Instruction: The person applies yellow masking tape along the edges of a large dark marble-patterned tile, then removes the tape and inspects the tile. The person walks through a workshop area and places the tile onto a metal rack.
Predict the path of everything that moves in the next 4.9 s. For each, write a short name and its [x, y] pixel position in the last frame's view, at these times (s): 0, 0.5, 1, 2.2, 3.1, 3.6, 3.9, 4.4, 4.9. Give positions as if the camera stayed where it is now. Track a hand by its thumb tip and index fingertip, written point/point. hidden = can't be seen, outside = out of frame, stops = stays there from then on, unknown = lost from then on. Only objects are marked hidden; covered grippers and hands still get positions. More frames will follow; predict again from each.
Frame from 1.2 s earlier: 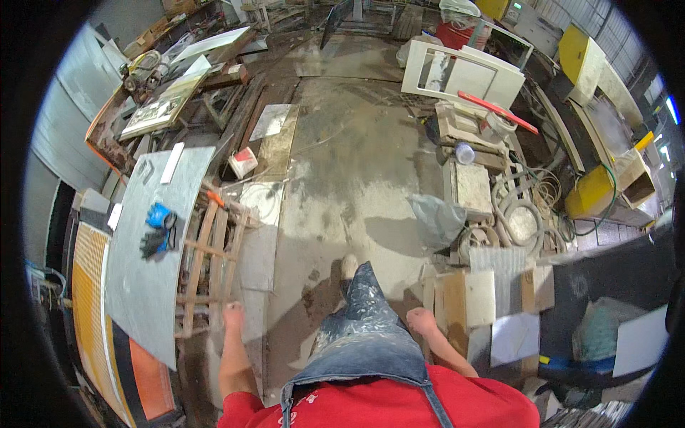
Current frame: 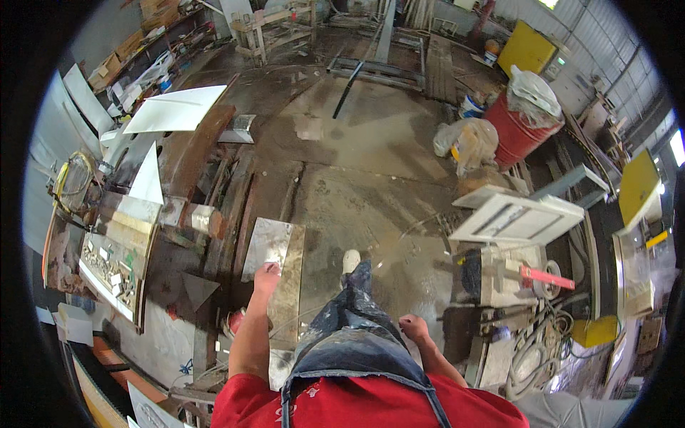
left hand: [276, 268]/[278, 269] [274, 280]/[276, 285] [260, 153]/[260, 157] [274, 23]/[274, 26] [299, 10]/[299, 12] outside outside outside outside
right hand: [400, 322]/[403, 327] [370, 162]/[370, 166] [344, 119]/[346, 124] [322, 66]/[324, 69] [329, 39]/[329, 41] [321, 39]/[321, 40] [349, 21]/[348, 23] [353, 14]/[352, 15] [355, 6]/[354, 7]

